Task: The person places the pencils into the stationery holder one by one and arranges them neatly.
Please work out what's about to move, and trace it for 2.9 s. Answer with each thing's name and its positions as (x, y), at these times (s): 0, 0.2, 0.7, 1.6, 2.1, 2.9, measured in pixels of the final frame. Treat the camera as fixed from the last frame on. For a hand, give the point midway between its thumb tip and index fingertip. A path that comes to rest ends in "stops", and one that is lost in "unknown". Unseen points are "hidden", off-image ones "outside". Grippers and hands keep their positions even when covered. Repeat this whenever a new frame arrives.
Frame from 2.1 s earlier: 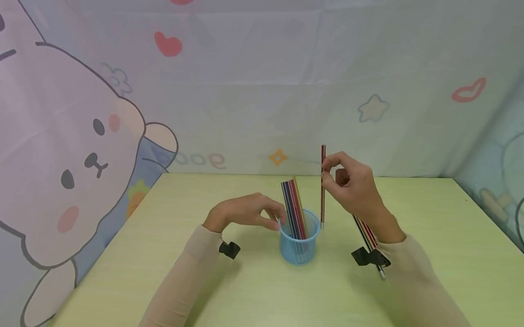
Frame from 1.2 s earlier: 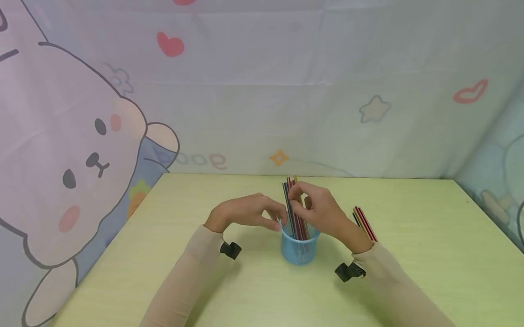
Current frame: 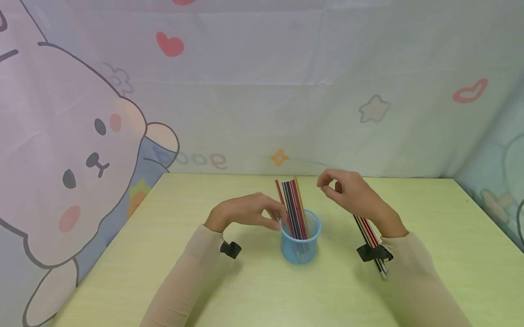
dark striped pencil: (368, 244) (368, 244) (368, 244) (363, 245) (344, 242) (338, 242)
yellow pencil: (371, 241) (371, 241) (371, 241) (366, 241) (347, 241) (342, 240)
red striped pencil: hidden (374, 239) (374, 239) (369, 240) (350, 239) (346, 238)
red striped pencil: hidden (375, 238) (375, 238) (371, 240) (355, 238) (350, 238)
right hand: (316, 187) (324, 187) (336, 200) (341, 221) (332, 218) (327, 218)

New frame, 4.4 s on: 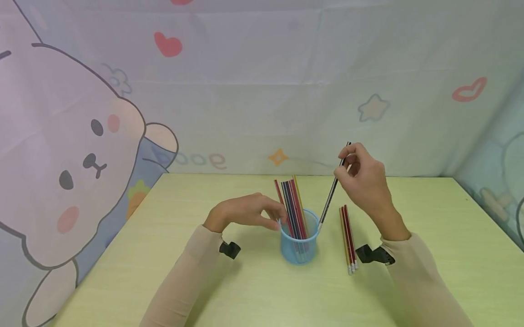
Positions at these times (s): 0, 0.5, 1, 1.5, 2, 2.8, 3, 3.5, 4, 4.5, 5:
dark striped pencil: (333, 188) (318, 193) (307, 215) stops
yellow pencil: (346, 241) (346, 241) (346, 241) (346, 241) (346, 241) (341, 242) (339, 243) (337, 247) (333, 221) (329, 186) (317, 191)
right hand: (337, 164) (317, 173) (298, 193) (304, 194) (328, 198) (327, 217) (324, 220) (313, 223) (319, 197) (326, 169) (314, 175)

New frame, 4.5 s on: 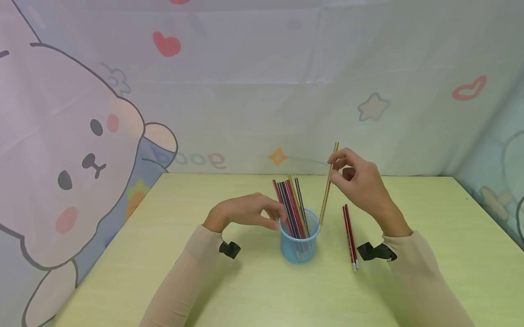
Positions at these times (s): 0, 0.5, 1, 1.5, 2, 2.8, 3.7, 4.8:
yellow pencil: (328, 185) (316, 191) (301, 215) (294, 216) stops
red striped pencil: (350, 239) (350, 239) (350, 239) (350, 239) (350, 239) (350, 239) (342, 242) (333, 202)
right hand: (326, 169) (313, 175) (291, 198) (297, 195) (319, 188) (334, 200) (326, 217) (330, 174)

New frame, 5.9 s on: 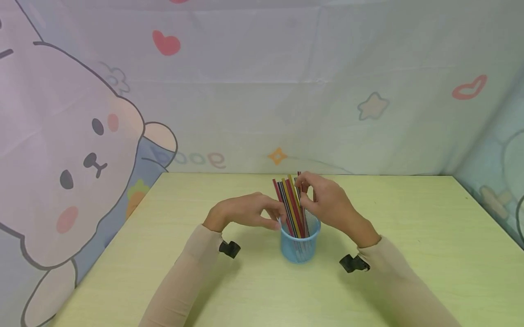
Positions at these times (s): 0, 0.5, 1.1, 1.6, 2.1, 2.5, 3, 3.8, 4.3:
red striped pencil: (357, 241) (357, 241) (357, 241) (357, 241) (357, 241) (357, 241) (357, 241) (343, 234) (329, 209)
right hand: (297, 189) (298, 190) (295, 195) (318, 189) (330, 198) (337, 213) (335, 219) (328, 206) (329, 183)

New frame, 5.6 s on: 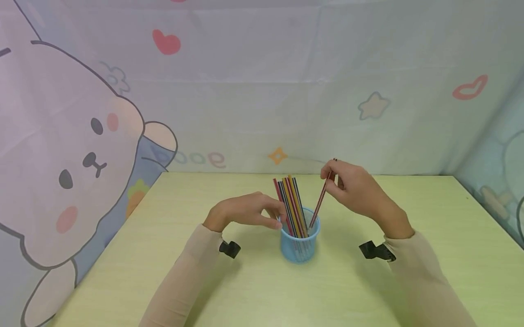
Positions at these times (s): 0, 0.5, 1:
red striped pencil: (321, 198) (309, 208) (301, 210)
right hand: (321, 180) (301, 197) (304, 193)

